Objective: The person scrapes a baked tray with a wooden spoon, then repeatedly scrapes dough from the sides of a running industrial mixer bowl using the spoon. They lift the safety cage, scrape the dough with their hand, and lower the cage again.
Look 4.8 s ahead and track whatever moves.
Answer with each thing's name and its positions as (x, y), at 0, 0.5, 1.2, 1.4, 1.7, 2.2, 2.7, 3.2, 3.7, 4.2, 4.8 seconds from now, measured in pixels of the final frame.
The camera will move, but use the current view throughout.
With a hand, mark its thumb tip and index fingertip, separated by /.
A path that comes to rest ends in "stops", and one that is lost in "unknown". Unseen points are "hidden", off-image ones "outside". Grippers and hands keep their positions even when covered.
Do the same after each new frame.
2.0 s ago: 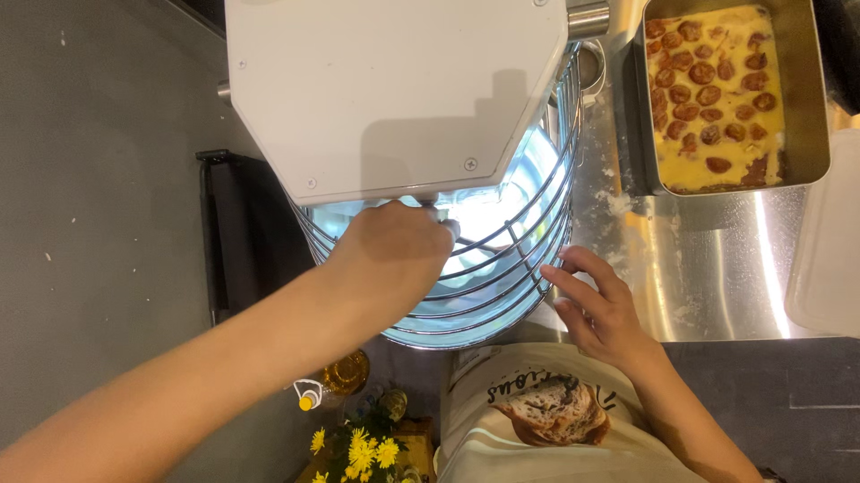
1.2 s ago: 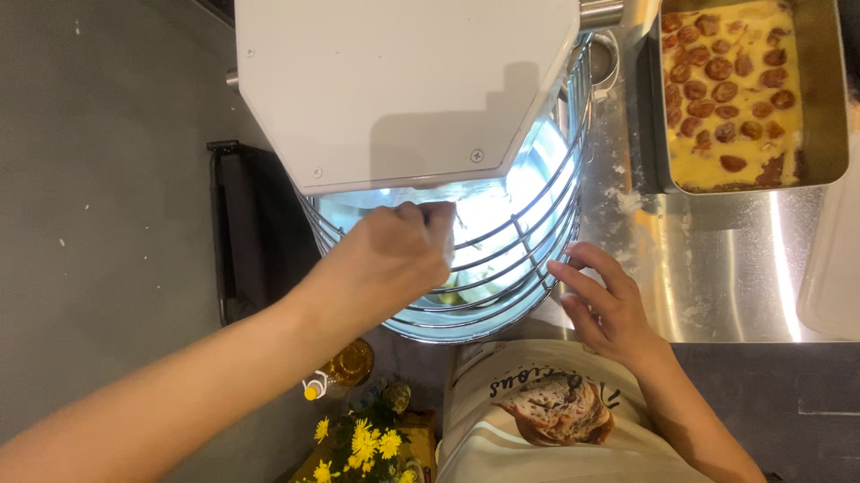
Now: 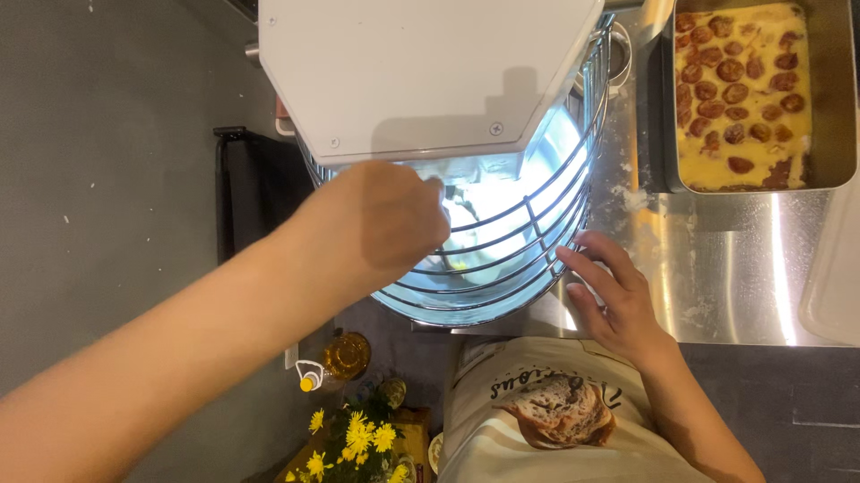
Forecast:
long wooden spoon: (443, 255) (446, 253) hidden hidden hidden hidden hidden hidden (448, 227) (450, 211) (459, 208)
left hand: (415, 223)/(411, 227) (412, 238)/(413, 236) (382, 228)/(390, 216) (375, 228)/(382, 220) (383, 207)/(397, 194) (392, 230)/(405, 215) (401, 231)/(414, 207) (439, 234)/(441, 228) (451, 234)/(437, 223) (458, 211)/(441, 222) (469, 211)/(449, 220)

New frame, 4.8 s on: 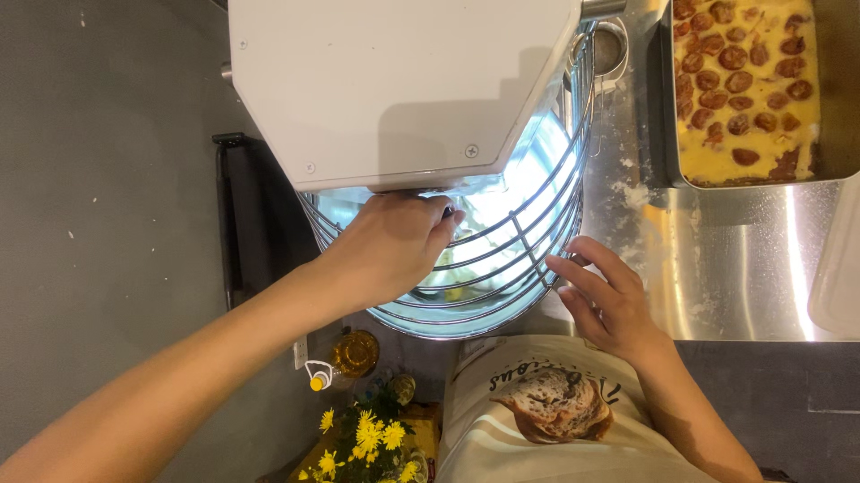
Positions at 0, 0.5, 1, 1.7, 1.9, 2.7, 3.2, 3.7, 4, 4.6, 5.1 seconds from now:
long wooden spoon: (447, 215) (451, 211) (458, 205) (457, 201) (458, 203) (462, 201) (462, 198) (442, 205) (451, 202) hidden hidden
left hand: (458, 218)/(439, 226) (455, 214)/(442, 222) (462, 208)/(451, 221) (460, 209)/(449, 218) (461, 207)/(451, 213) (466, 205)/(455, 215) (468, 203)/(458, 217) (449, 209)/(436, 215) (456, 207)/(443, 213) (466, 203)/(456, 226) (468, 220)/(448, 229)

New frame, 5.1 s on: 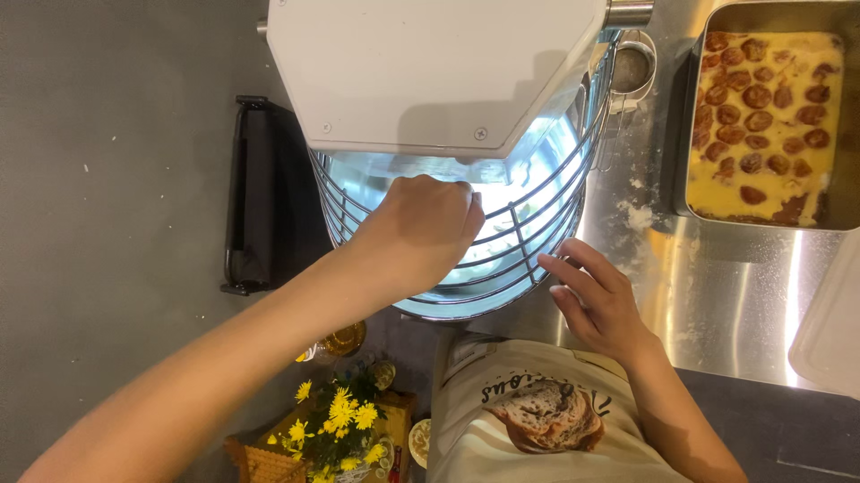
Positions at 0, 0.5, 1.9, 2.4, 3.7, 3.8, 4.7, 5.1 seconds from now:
long wooden spoon: hidden hidden (471, 191) (451, 192) (398, 207) (388, 212) (327, 341) (397, 304)
left hand: (473, 216)/(453, 222) (482, 193)/(461, 219) (486, 190)/(466, 208) (464, 193)/(440, 205) (402, 216)/(413, 206) (388, 219)/(402, 211) (238, 354)/(261, 345) (365, 312)/(373, 297)
right hand: (552, 288)/(546, 259) (551, 289)/(542, 260) (549, 287)/(542, 257) (552, 289)/(543, 259) (557, 292)/(547, 261) (556, 292)/(546, 263) (555, 287)/(552, 272) (552, 294)/(546, 281)

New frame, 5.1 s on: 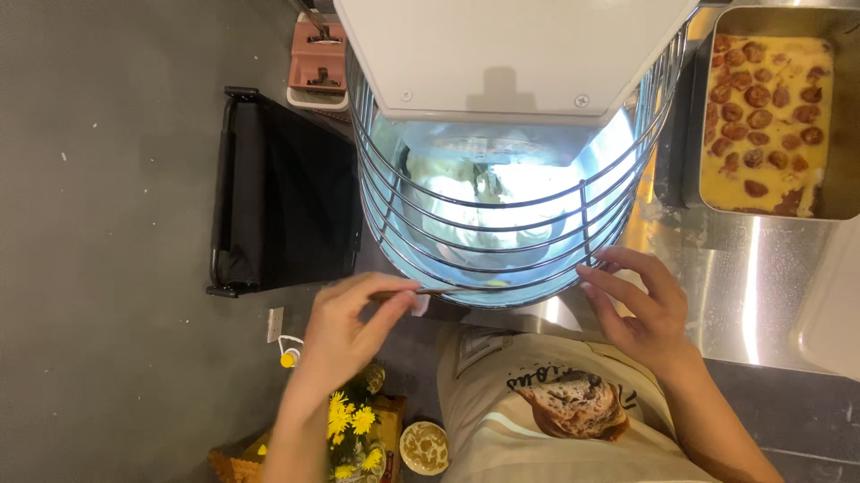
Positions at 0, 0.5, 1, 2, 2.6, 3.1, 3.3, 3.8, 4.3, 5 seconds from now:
long wooden spoon: (437, 291) (428, 265) (430, 271) (451, 277) (518, 281) (513, 285) (514, 284) (536, 280) (534, 284) (518, 284)
left hand: (405, 299)/(411, 284) (382, 290)/(379, 298) (391, 286)/(376, 301) (442, 316)/(424, 304) (483, 317)/(470, 303) (475, 322)/(477, 302) (478, 326)/(478, 299) (493, 321)/(494, 294) (498, 330)/(499, 297) (493, 331)/(491, 294)

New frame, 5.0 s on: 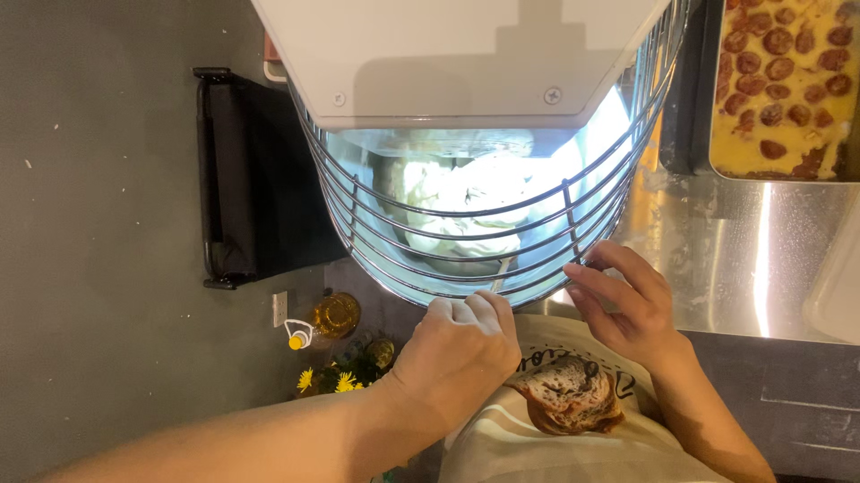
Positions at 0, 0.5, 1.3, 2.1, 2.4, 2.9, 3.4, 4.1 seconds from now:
long wooden spoon: (499, 282) (488, 276) (481, 265) (497, 254) (498, 254) (471, 269) (438, 274) (455, 271)
left hand: (473, 333)/(469, 294) (455, 311)/(451, 296) (492, 291)/(482, 294) (535, 287)/(515, 285) (532, 287)/(517, 293) (468, 312)/(471, 307) (392, 309)/(378, 297) (414, 301)/(412, 287)
right hand: (569, 284)/(572, 265) (574, 283)/(571, 264) (589, 270)/(584, 257) (583, 270)/(582, 249) stops

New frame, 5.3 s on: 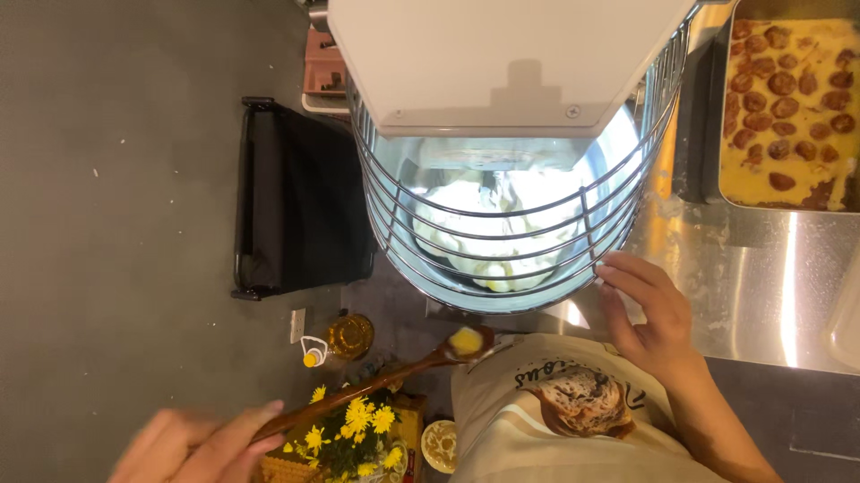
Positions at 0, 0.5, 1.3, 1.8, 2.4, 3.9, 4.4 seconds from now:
long wooden spoon: (343, 396) (572, 393) (687, 250) (739, 252) (690, 255) (774, 68) (774, 61)
translucent plastic lid: (847, 325) (847, 325) outside outside outside outside outside
left hand: (275, 433)/(264, 402) (471, 387)/(466, 366) (666, 308)/(670, 306) (754, 325)/(750, 325) (713, 318)/(704, 322) (745, 119)/(739, 88) (746, 116)/(739, 87)
right hand: (605, 287)/(605, 269) (601, 296)/(607, 274) outside/(845, 365) outside (753, 234)/(781, 199) (787, 151)/(820, 112) (795, 76)/(822, 47)

